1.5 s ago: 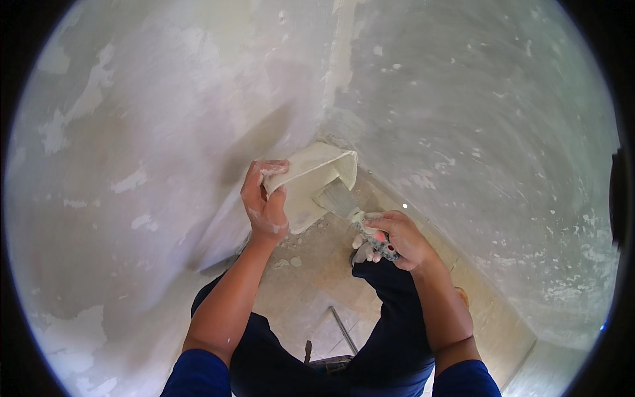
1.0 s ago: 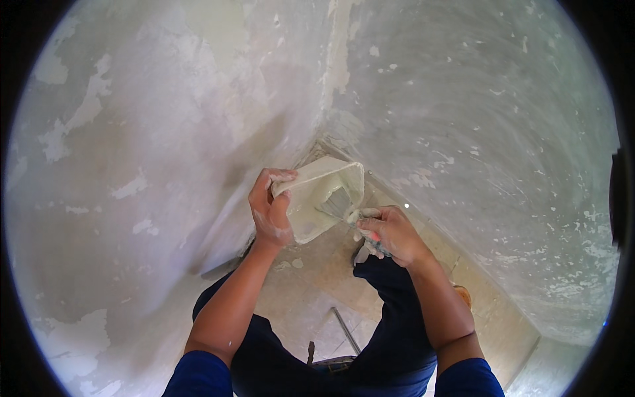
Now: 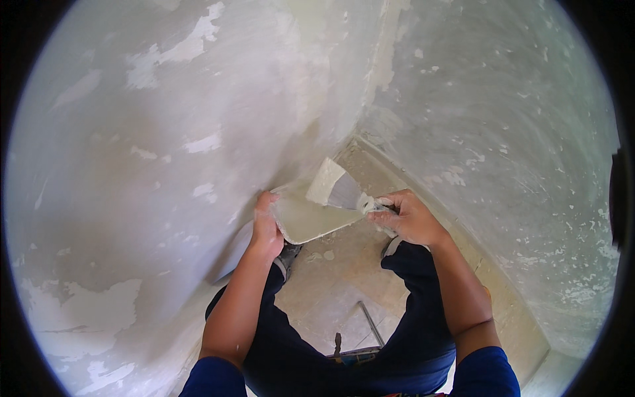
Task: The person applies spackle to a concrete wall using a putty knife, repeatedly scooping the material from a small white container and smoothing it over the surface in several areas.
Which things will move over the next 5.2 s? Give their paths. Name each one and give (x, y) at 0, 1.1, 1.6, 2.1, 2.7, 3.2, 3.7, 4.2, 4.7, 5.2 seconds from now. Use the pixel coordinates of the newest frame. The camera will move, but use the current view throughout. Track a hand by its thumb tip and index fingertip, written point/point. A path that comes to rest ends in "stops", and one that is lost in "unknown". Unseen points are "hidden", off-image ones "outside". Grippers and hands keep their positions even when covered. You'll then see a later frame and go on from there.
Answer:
white plastic spackle container: (310, 212) (323, 241) (313, 243) (320, 232) (297, 226) (283, 231) (280, 222) (289, 220) stops
metal putty knife: (357, 200) (319, 163) (318, 185) (306, 177) (347, 168) (296, 171) (340, 189) (321, 199) (313, 166) (335, 168)
left hand: (274, 194)/(290, 192) (284, 209)/(296, 209) (275, 214)/(287, 217) (274, 218)/(287, 215) (254, 237)/(264, 219) (246, 242)/(258, 221) (246, 238)/(254, 220) (252, 238)/(263, 218) stops
right hand: (372, 221)/(371, 212) (322, 177)/(324, 166) (320, 197)/(324, 187) (302, 190)/(309, 177) (337, 184)/(344, 175) (288, 195)/(299, 181) (332, 214)/(345, 199) (329, 219)/(330, 203) (318, 184)/(320, 167) (341, 188)/(343, 170)

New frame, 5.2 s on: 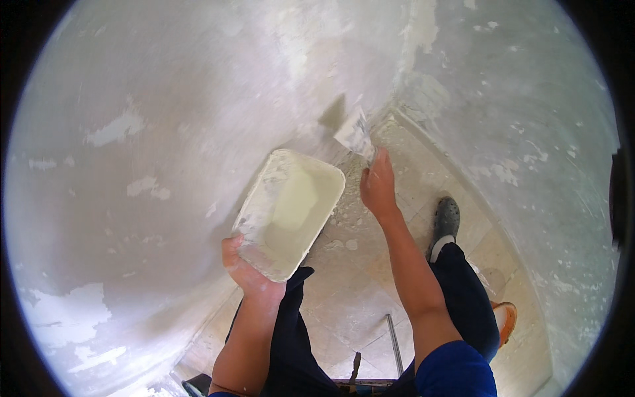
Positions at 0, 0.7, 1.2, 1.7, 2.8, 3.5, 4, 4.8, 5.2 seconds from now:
white plastic spackle container: (289, 214) (294, 216) (284, 212) (290, 220) (292, 211) (285, 203) (328, 200) (304, 172) (326, 183)
metal putty knife: (362, 145) (367, 146) (360, 168) (331, 143) (361, 164) (362, 188) (423, 198) (396, 221) (474, 210)
left hand: (237, 235)/(255, 210) (243, 237)/(263, 213) (241, 233)/(260, 210) (239, 235)/(264, 208) (240, 232)/(265, 205) (239, 229)/(258, 199) (266, 212)/(291, 187) (245, 196)/(266, 174) (256, 202)/(271, 181)
right hand: (370, 169)/(373, 148) (371, 168)/(376, 149) (368, 192)/(375, 175) (335, 158)/(343, 137) (376, 184)/(381, 163) (376, 204)/(382, 188) (421, 238)/(435, 227) (414, 251)/(421, 238) (463, 240)/(462, 233)

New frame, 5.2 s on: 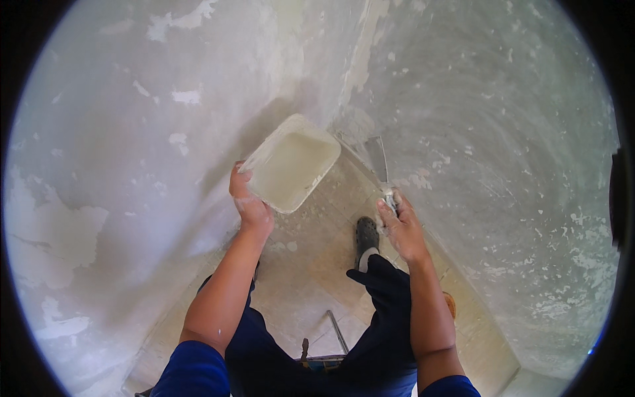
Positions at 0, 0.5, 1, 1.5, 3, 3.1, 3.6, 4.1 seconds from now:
white plastic spackle container: (291, 164) (304, 167) (292, 160) (297, 170) (281, 172) (280, 170) (258, 171) (237, 207)
metal putty knife: (385, 184) (312, 203) (357, 215) (381, 188) (309, 223) (313, 220) (349, 161) (311, 168)
left hand: (246, 171)/(254, 161) (251, 172)/(263, 160) (245, 163)/(257, 153) (259, 170)/(264, 157) (246, 163)/(250, 164) (245, 163)/(253, 163) (211, 170)/(226, 157) (202, 210)/(211, 201)
right hand: (379, 200)/(380, 202) (324, 211)/(316, 226) (367, 216)/(367, 225) (388, 202)/(385, 210) (325, 239)/(323, 233) (330, 234)/(325, 232) (341, 165)/(339, 166) (296, 176)/(298, 174)

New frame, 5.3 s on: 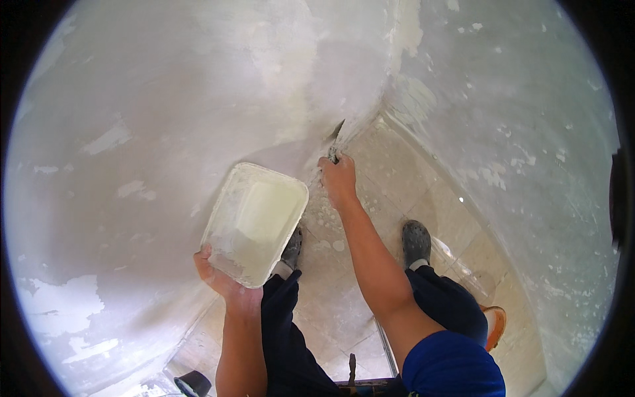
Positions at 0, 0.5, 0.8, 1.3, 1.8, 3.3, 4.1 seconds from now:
white plastic spackle container: (255, 224) (249, 243) (258, 247) (259, 240) (238, 248) (255, 234) (284, 206)
metal putty knife: (333, 145) (315, 187) (319, 143) (347, 183) (309, 171) (345, 140) (416, 219)
left hand: (205, 246)/(221, 223) (194, 266)/(209, 239) (199, 270)/(215, 241) (198, 268)/(215, 238) (181, 269)/(196, 243) (200, 258)/(216, 234) (219, 222)/(228, 207)
right hand: (320, 162)/(321, 162) (314, 218)/(319, 191) (300, 175)/(318, 155) (334, 191)/(342, 185) (300, 201)/(305, 184) (338, 158)/(337, 160) (416, 260)/(409, 240)

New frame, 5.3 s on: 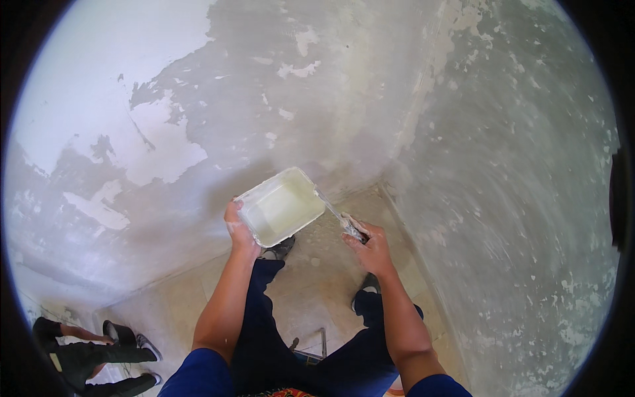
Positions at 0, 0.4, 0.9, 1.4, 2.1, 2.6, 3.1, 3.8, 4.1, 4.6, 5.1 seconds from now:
white plastic spackle container: (280, 206) (283, 207) (284, 203) (283, 188) (325, 79) outside outside outside (353, 8) (335, 65) (304, 52)
metal putty knife: (342, 219) (343, 216) (355, 212) (370, 228) (424, 96) outside (538, 33) (516, 58) (520, 60) (458, 95) (360, 54)
left hand: (238, 202)/(250, 193) (240, 203)/(251, 193) (237, 192)/(244, 189) (227, 179)/(234, 175) (261, 65)/(280, 63) outside outside outside outside (215, 41)/(231, 50) (196, 45)/(209, 55)
right hand: (345, 237)/(347, 222) (345, 233)/(346, 221) (361, 232)/(364, 218) (379, 247)/(364, 246) (445, 128)/(438, 114) (568, 81)/(528, 37) (587, 85)/(569, 88) (570, 115)/(541, 116) (568, 122)/(553, 134) (507, 150)/(474, 177) (413, 86)/(363, 110)

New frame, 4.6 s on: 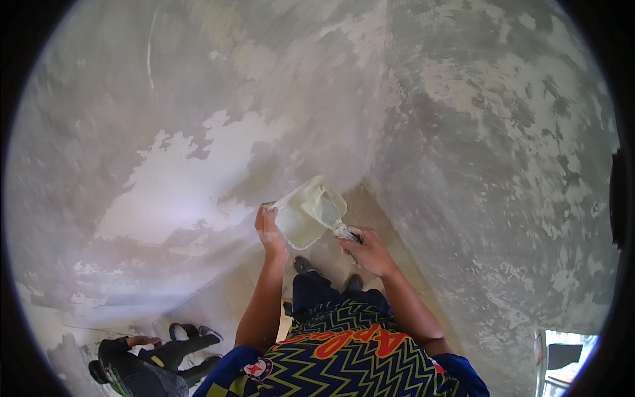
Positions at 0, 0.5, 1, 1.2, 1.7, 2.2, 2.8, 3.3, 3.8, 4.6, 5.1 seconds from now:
white plastic spackle container: (309, 212) (300, 214) (283, 215) (267, 215) (243, 224) (257, 215) (274, 210) (247, 222) (245, 213) (248, 216) (254, 211)
metal putty knife: (337, 224) (311, 228) (335, 193) (334, 181) (294, 140) (326, 153) (334, 162) (301, 164) (330, 156) (316, 148) (341, 153)
left hand: (273, 211)/(278, 210) (270, 216)/(273, 215) (255, 217)/(257, 215) (237, 216)/(241, 213) (217, 219)/(221, 218) (227, 207)/(231, 207) (245, 198)/(255, 197) (220, 212)/(232, 209) (213, 209)/(228, 201) (215, 217)/(226, 208) (221, 210)/(233, 202)
right hand: (342, 242)/(341, 243) (319, 239)/(312, 242) (336, 204)/(332, 206) (329, 192)/(327, 194) (274, 163)/(299, 151) (314, 163)/(316, 161) (327, 177)/(324, 177) (299, 183)/(300, 184) (325, 167)/(324, 171) (320, 159)/(320, 164) (342, 160)/(342, 166)

